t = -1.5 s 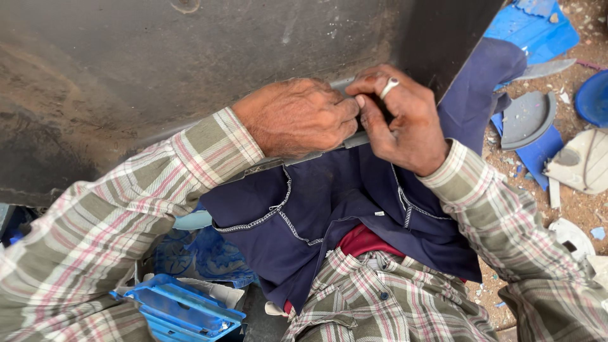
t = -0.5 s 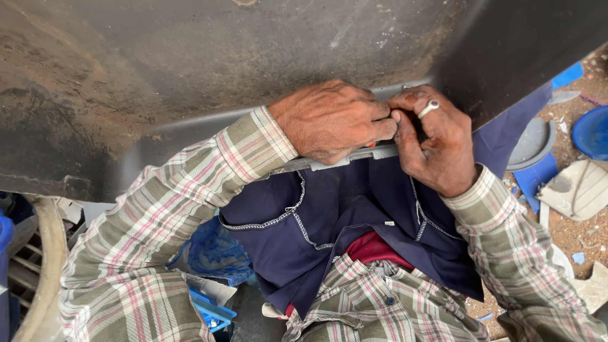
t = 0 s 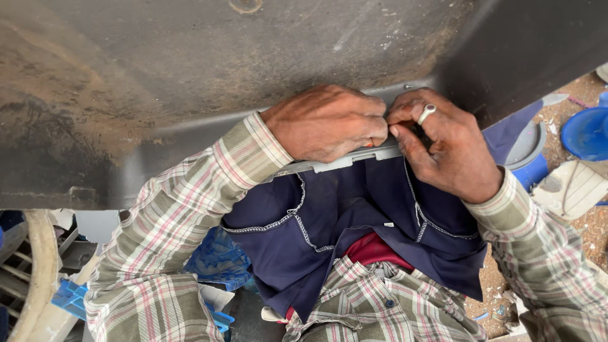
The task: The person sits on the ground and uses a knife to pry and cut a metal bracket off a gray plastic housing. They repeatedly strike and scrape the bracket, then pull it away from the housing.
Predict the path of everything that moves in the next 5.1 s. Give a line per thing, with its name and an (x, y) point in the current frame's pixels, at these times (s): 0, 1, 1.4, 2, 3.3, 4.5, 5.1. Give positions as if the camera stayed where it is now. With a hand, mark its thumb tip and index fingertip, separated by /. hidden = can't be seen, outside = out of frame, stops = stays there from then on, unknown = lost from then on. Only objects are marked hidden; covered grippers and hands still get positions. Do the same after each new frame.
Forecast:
gray plastic suitcase shell: (271, 66) (265, 60) (255, 56) (247, 40) (253, 28) (261, 40) (264, 45)
left hand: (371, 142)/(371, 137) (382, 146)/(376, 123) (372, 90)/(373, 80) (373, 76)/(373, 67) (370, 127)/(369, 120) (373, 132)/(372, 121) (381, 131)/(377, 111)
right hand: (396, 128)/(396, 122) (398, 124)/(396, 116) (379, 137)/(386, 126) (369, 116)/(383, 102) (399, 115)/(392, 102) (397, 122)/(397, 109) (397, 119)/(397, 110)

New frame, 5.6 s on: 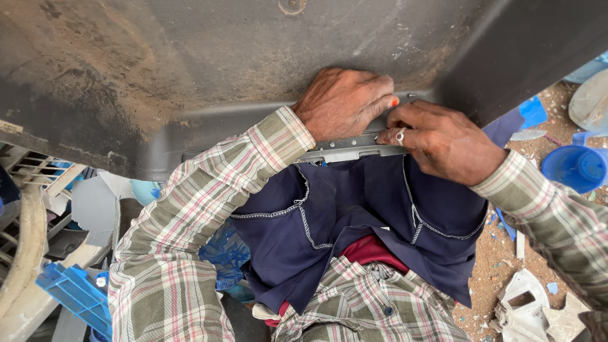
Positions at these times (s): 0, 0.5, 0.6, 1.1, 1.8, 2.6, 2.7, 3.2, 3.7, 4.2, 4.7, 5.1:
gray plastic suitcase shell: (290, 62) (285, 59) (288, 60) (284, 60) (278, 63) (289, 67) (290, 67) (294, 65) (293, 67) (296, 60) (229, 19) (268, 25)
left hand: (394, 103)/(381, 98) (394, 97)/(378, 95) (397, 88)/(381, 91) (394, 74)/(376, 83) (404, 61)/(388, 72) (347, 151)/(341, 138) (338, 149)/(342, 135) (351, 162)/(359, 127) (349, 155)/(354, 118) (104, 97)/(26, 92) (115, 35)/(96, 20) (193, 56)/(179, 25)
right hand: (408, 147)/(386, 140) (403, 137)/(396, 127) (395, 135)/(392, 127) (371, 141)/(373, 136) (374, 142)/(378, 139) (405, 112)/(404, 116) (403, 114)/(404, 116) (390, 136)/(390, 130) (380, 123)/(384, 120) (379, 125)/(384, 124) (408, 81)/(414, 81) (396, 107)/(399, 103)

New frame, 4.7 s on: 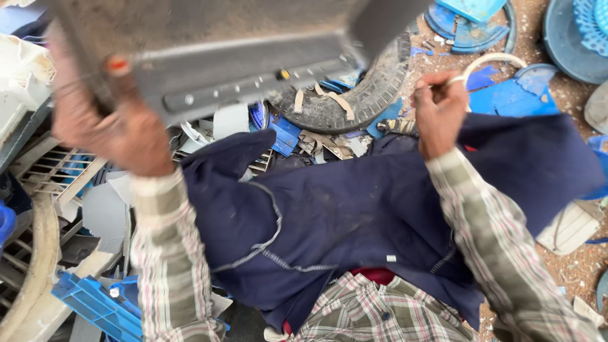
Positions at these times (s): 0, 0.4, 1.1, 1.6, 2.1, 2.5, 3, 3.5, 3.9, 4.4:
gray plastic suitcase shell: (233, 33) (273, 33) (317, 10) (288, 15) outside outside outside outside outside outside
long machete knife: (399, 126) (399, 126) (461, 123) (470, 111) (330, 155) (248, 88) (244, 76) (281, 91) (287, 91) (294, 99)
left hand: (117, 57)/(96, 41) (196, 67)/(181, 37) (222, 51)/(246, 29) (191, 37)/(202, 9) (110, 22)/outside (108, 4)/outside outside (111, 0)/outside (117, 9)/outside outside
right hand: (417, 87)/(424, 88) (403, 107)/(406, 103) (408, 121)/(415, 133) (429, 107)/(452, 114) (343, 161)/(344, 154) (314, 149)/(318, 147) (315, 141)/(318, 134) (317, 138)/(323, 131) (324, 127)/(322, 118) (333, 133)/(331, 124)

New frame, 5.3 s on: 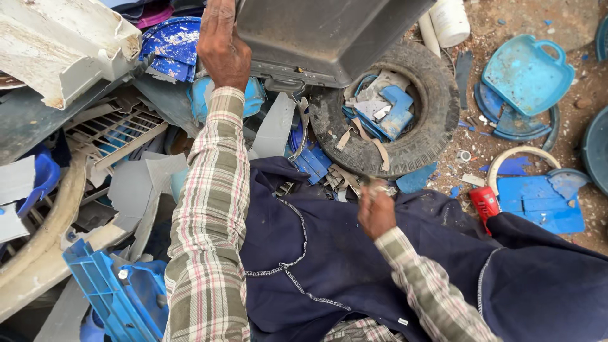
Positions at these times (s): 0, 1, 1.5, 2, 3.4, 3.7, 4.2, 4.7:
gray plastic suitcase shell: (323, 30) (313, 33) (310, 34) (308, 38) (314, 36) (319, 38) (326, 39) (319, 37)
long machete knife: (374, 182) (336, 126) (376, 153) (387, 152) (345, 140) (354, 154) (348, 130) (347, 135)
left hand: (229, 29)/outside (226, 39)/outside (225, 41)/(221, 1) (222, 43)/(213, 0) (219, 46)/(210, 5) (220, 42)/(209, 3) (223, 42)/(213, 5) (219, 46)/(209, 6)
right hand: (366, 187)/(370, 188) (360, 190)/(370, 192) (374, 191)/(375, 191) (381, 195)/(372, 192) (378, 184)/(388, 188) (373, 182)/(381, 185) (373, 177)/(385, 183) (380, 177)/(391, 183)

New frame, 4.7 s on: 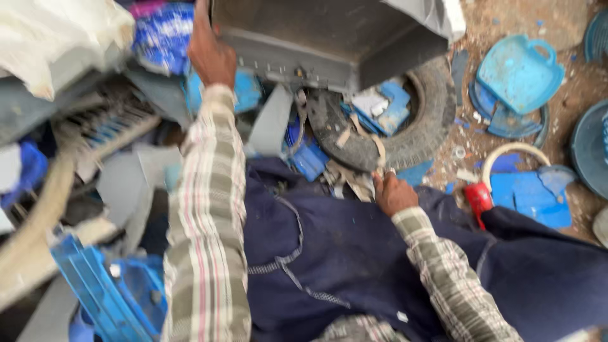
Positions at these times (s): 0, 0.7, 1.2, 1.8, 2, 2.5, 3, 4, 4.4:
gray plastic suitcase shell: (318, 33) (331, 47) (316, 48) (322, 43) (315, 48) (271, 50) (272, 52) (266, 52) (276, 55)
long machete knife: (344, 133) (370, 132) (347, 144) (372, 131) (368, 134) (383, 113) (404, 113) (410, 108) (365, 128)
left hand: (217, 39)/outside (231, 29)/(227, 9) (214, 28)/(196, 12) (244, 58)/(232, 60) (259, 77)/(244, 73) (274, 110)/(251, 108) (277, 116)/(249, 118) (273, 120)/(250, 120) (277, 118)/(253, 116)
right hand: (376, 175)/(387, 181) (375, 193)/(379, 197) (361, 199)/(363, 216) (378, 206)/(374, 215) (373, 199)/(370, 210) (376, 180)/(375, 183) (390, 171)/(383, 185) (389, 169)/(380, 178) (373, 187)/(374, 200)

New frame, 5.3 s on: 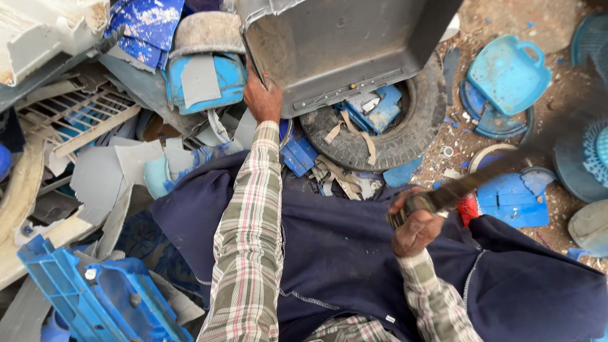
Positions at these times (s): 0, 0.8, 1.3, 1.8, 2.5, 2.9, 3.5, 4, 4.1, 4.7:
gray plastic suitcase shell: (342, 43) (339, 48) (342, 48) (341, 48) (353, 63) (344, 64) (341, 64) (338, 62) (333, 63) (336, 58)
long machete knife: (494, 171) (385, 160) (359, 168) (363, 176) (346, 174) (500, 233) (382, 154) (354, 165) (366, 172) (359, 161)
left hand: (265, 75)/(250, 55) (259, 79)/(241, 64) (260, 79)/(241, 64) (263, 79)/(243, 64) (267, 86)/(250, 67) (265, 86)/(247, 71) (263, 89)/(243, 77) (264, 93)/(241, 82) (265, 93)/(240, 80) (268, 97)/(240, 82)
right hand: (417, 215)/(411, 198) (394, 205)/(373, 212) (368, 206)/(358, 218) (372, 209)/(363, 220) (365, 209)/(347, 223) (427, 238)/(403, 229) (388, 210)/(368, 223) (363, 215)/(362, 226) (376, 216)/(362, 229) (367, 216)/(365, 227)

